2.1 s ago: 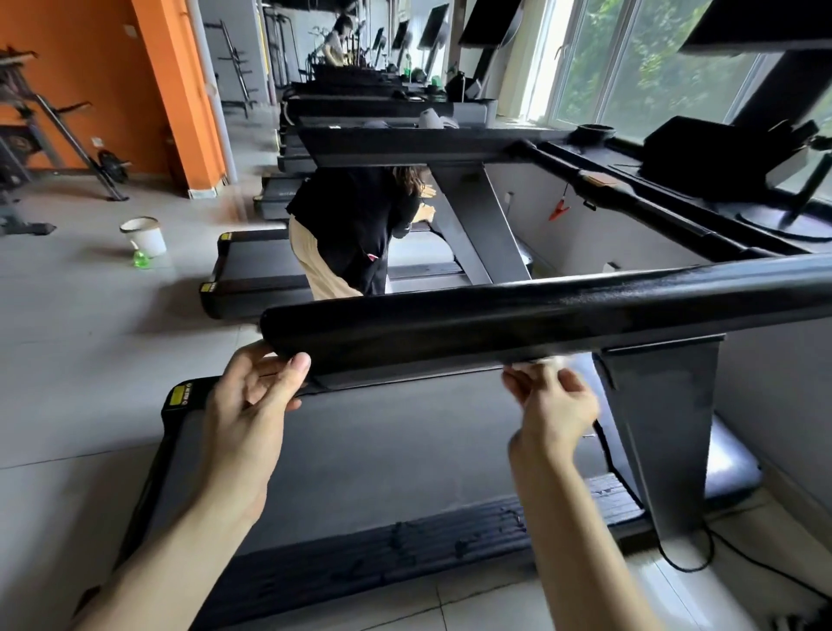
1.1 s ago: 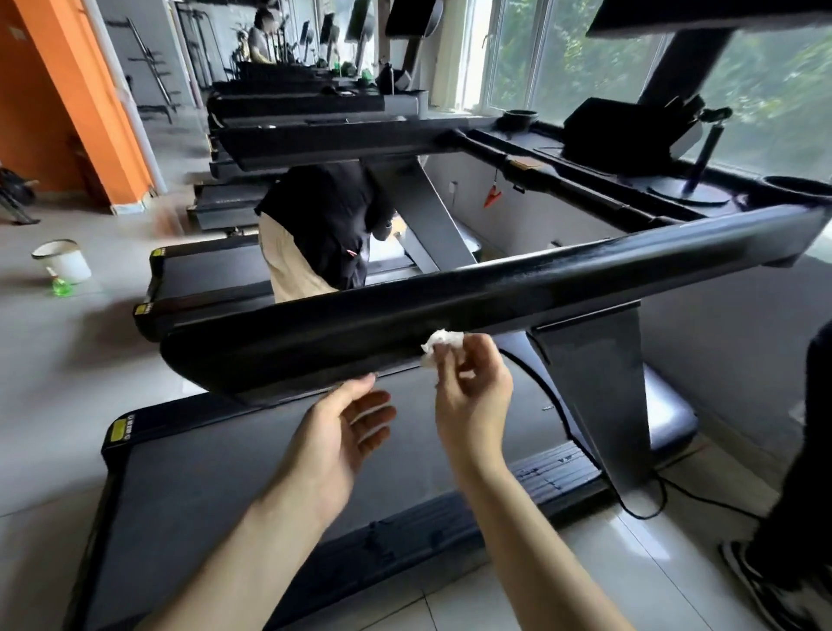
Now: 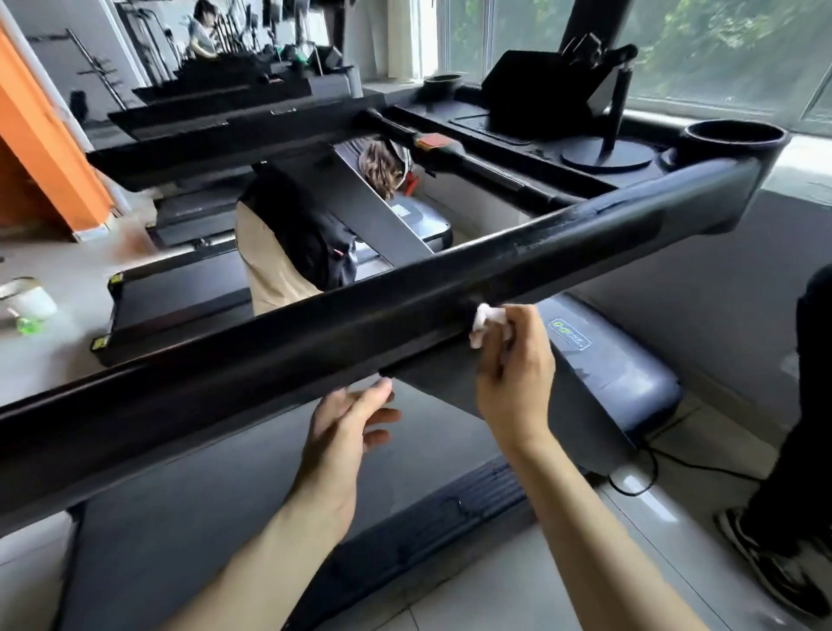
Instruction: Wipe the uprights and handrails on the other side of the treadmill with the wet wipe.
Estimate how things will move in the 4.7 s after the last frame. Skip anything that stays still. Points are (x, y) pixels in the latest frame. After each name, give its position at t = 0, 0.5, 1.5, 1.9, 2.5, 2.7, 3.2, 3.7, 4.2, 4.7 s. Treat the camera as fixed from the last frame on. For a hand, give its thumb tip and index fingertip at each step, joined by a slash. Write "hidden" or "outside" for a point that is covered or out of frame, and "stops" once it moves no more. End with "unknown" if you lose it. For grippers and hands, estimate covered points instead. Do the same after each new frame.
white wet wipe: (487, 321) (511, 368) (472, 385) (460, 369) (495, 379) (488, 362) (530, 337) (552, 362) (575, 388) (572, 414)
left hand: (387, 380)/(384, 385) (425, 377)/(415, 394) (444, 404)/(451, 398) (428, 404)/(447, 393) (436, 406)/(433, 390) (430, 401)/(439, 394) (455, 390)/(452, 393) (481, 390)/(478, 414) (478, 395)/(474, 381) (474, 402)/(467, 407)
right hand: (503, 322)/(498, 321) (515, 368)/(512, 373) (516, 399)/(511, 393) (458, 373)/(459, 380) (507, 376)/(502, 377) (499, 364)/(493, 360) (494, 362)/(512, 338) (494, 401)/(529, 365) (572, 387)/(568, 399) (552, 418)/(553, 409)

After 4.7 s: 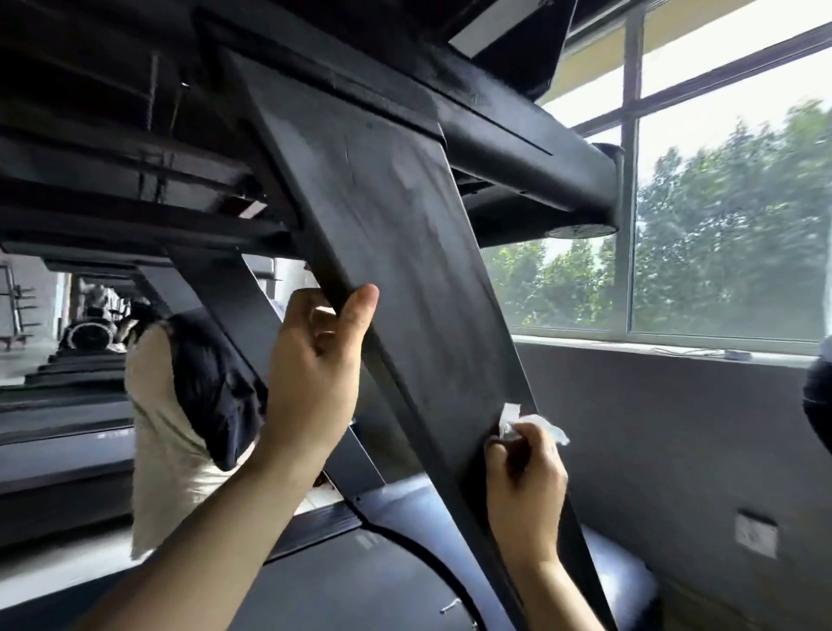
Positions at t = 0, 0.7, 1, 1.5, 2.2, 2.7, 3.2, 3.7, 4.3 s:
white wet wipe: (529, 425) (452, 346) (418, 309) (384, 275) (440, 390) (470, 408) (495, 387) (545, 464) (559, 459)
left hand: (366, 287)/(353, 320) (362, 309)/(355, 292) (363, 311)/(348, 311) (389, 383)/(378, 361) (435, 465)/(414, 418) (438, 459)/(422, 425) (451, 437)/(415, 446) stops
right hand: (500, 437)/(498, 431) (432, 378)/(432, 375) (417, 341)/(419, 342) (377, 294)/(375, 295) (441, 406)/(446, 391) (463, 418)/(471, 415) (489, 391)/(489, 389) (552, 474)/(547, 464) (560, 463)/(556, 472)

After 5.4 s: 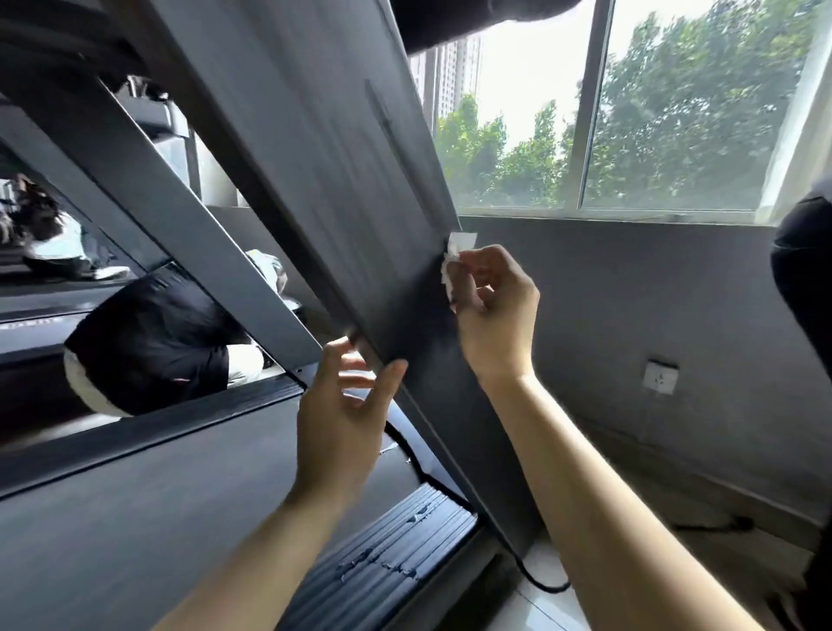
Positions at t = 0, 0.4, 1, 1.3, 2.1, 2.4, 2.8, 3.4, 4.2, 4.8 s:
white wet wipe: (458, 254) (510, 417) (511, 411) (440, 317) (479, 420) (473, 385) (511, 500) (513, 497) (517, 403) (518, 444)
left hand: (402, 359)/(369, 348) (398, 363)/(388, 365) (396, 363)/(384, 364) (391, 362)/(391, 362) (390, 359)/(376, 356) (404, 375)/(396, 371) (435, 414)/(431, 413) (447, 425)/(422, 422) (478, 467)/(485, 400) (480, 494)/(495, 436)
right hand: (459, 267)/(457, 274) (522, 415)/(516, 411) (502, 422)/(503, 415) (438, 337)/(430, 336) (465, 434)/(469, 423) (470, 401)/(467, 390) (509, 508)/(510, 502) (516, 508)/(515, 499) (509, 412)/(515, 405) (514, 452)/(515, 444)

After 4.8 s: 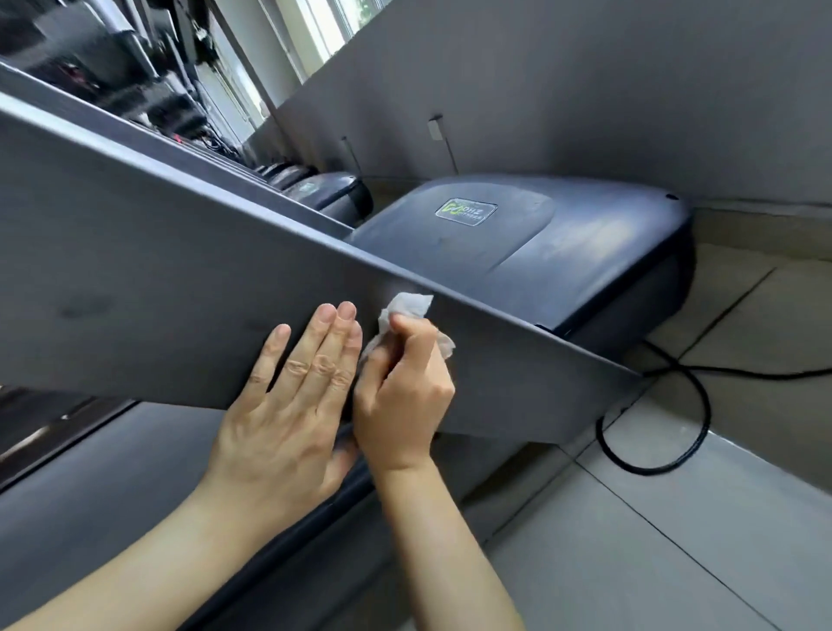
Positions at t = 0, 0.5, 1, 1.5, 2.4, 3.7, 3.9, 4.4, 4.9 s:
white wet wipe: (408, 316) (544, 394) (551, 422) (528, 326) (569, 407) (601, 404) (552, 439) (482, 444) (443, 446)
left hand: (351, 411)/(342, 316) (413, 438)/(430, 395) (397, 411)/(398, 460) (433, 397)/(447, 442) (446, 404)/(452, 449) (455, 404)/(458, 450) (455, 406)/(455, 450) (433, 431)/(435, 448) (436, 448)/(442, 460)
right hand: (404, 332)/(399, 319) (548, 406)/(545, 397) (555, 432)/(555, 423) (534, 333)/(534, 325) (574, 417)/(566, 416) (604, 415)/(599, 407) (575, 439)/(555, 438) (487, 450)/(484, 441) (456, 449)/(439, 444)

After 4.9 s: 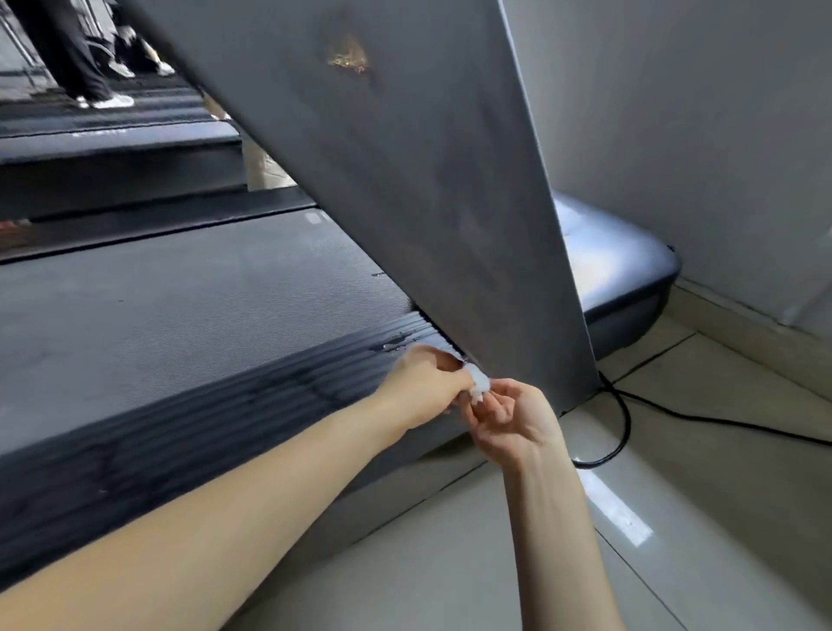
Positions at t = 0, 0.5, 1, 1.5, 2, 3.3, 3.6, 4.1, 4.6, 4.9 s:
white wet wipe: (476, 381) (479, 378) (453, 335) (424, 309) (354, 265) hidden hidden hidden hidden hidden
left hand: (479, 379)/(476, 392) (453, 378)/(459, 362) (437, 343)/(458, 334) (418, 309)/(429, 322) (354, 280)/(356, 250) unknown
right hand: (479, 389)/(464, 380) (573, 332)/(554, 318) (573, 147)/(504, 175) (568, 133)/(527, 174) outside unknown

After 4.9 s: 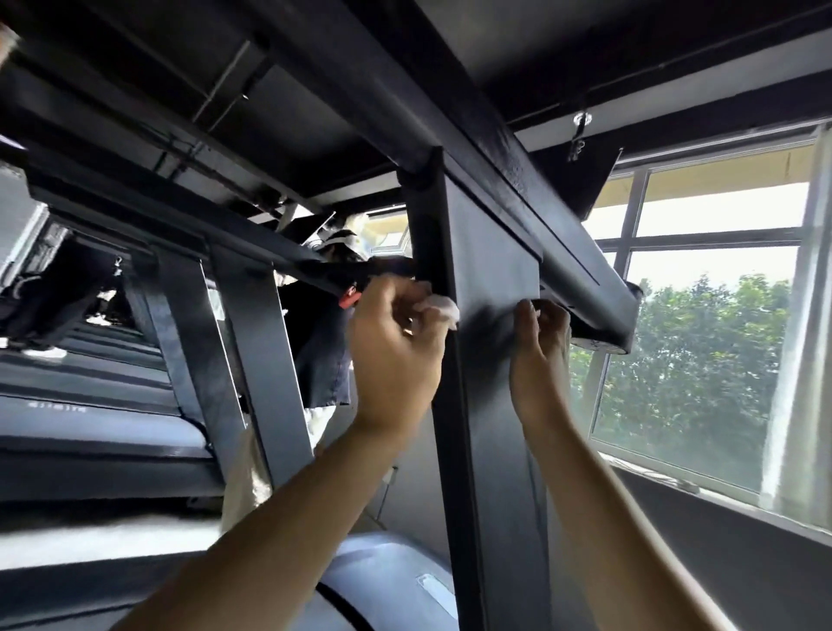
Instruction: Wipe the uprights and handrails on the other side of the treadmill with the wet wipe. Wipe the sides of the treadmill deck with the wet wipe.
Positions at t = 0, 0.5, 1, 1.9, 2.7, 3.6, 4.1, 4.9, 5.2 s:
white wet wipe: (439, 310) (419, 185) (411, 308) outside outside outside outside outside outside
left hand: (437, 306)/(430, 307) (412, 181)/(408, 200) (414, 313)/(417, 308) outside outside outside outside outside outside
right hand: (522, 306)/(527, 306) (505, 302)/(525, 302) (504, 307)/(519, 302) outside outside outside outside outside outside

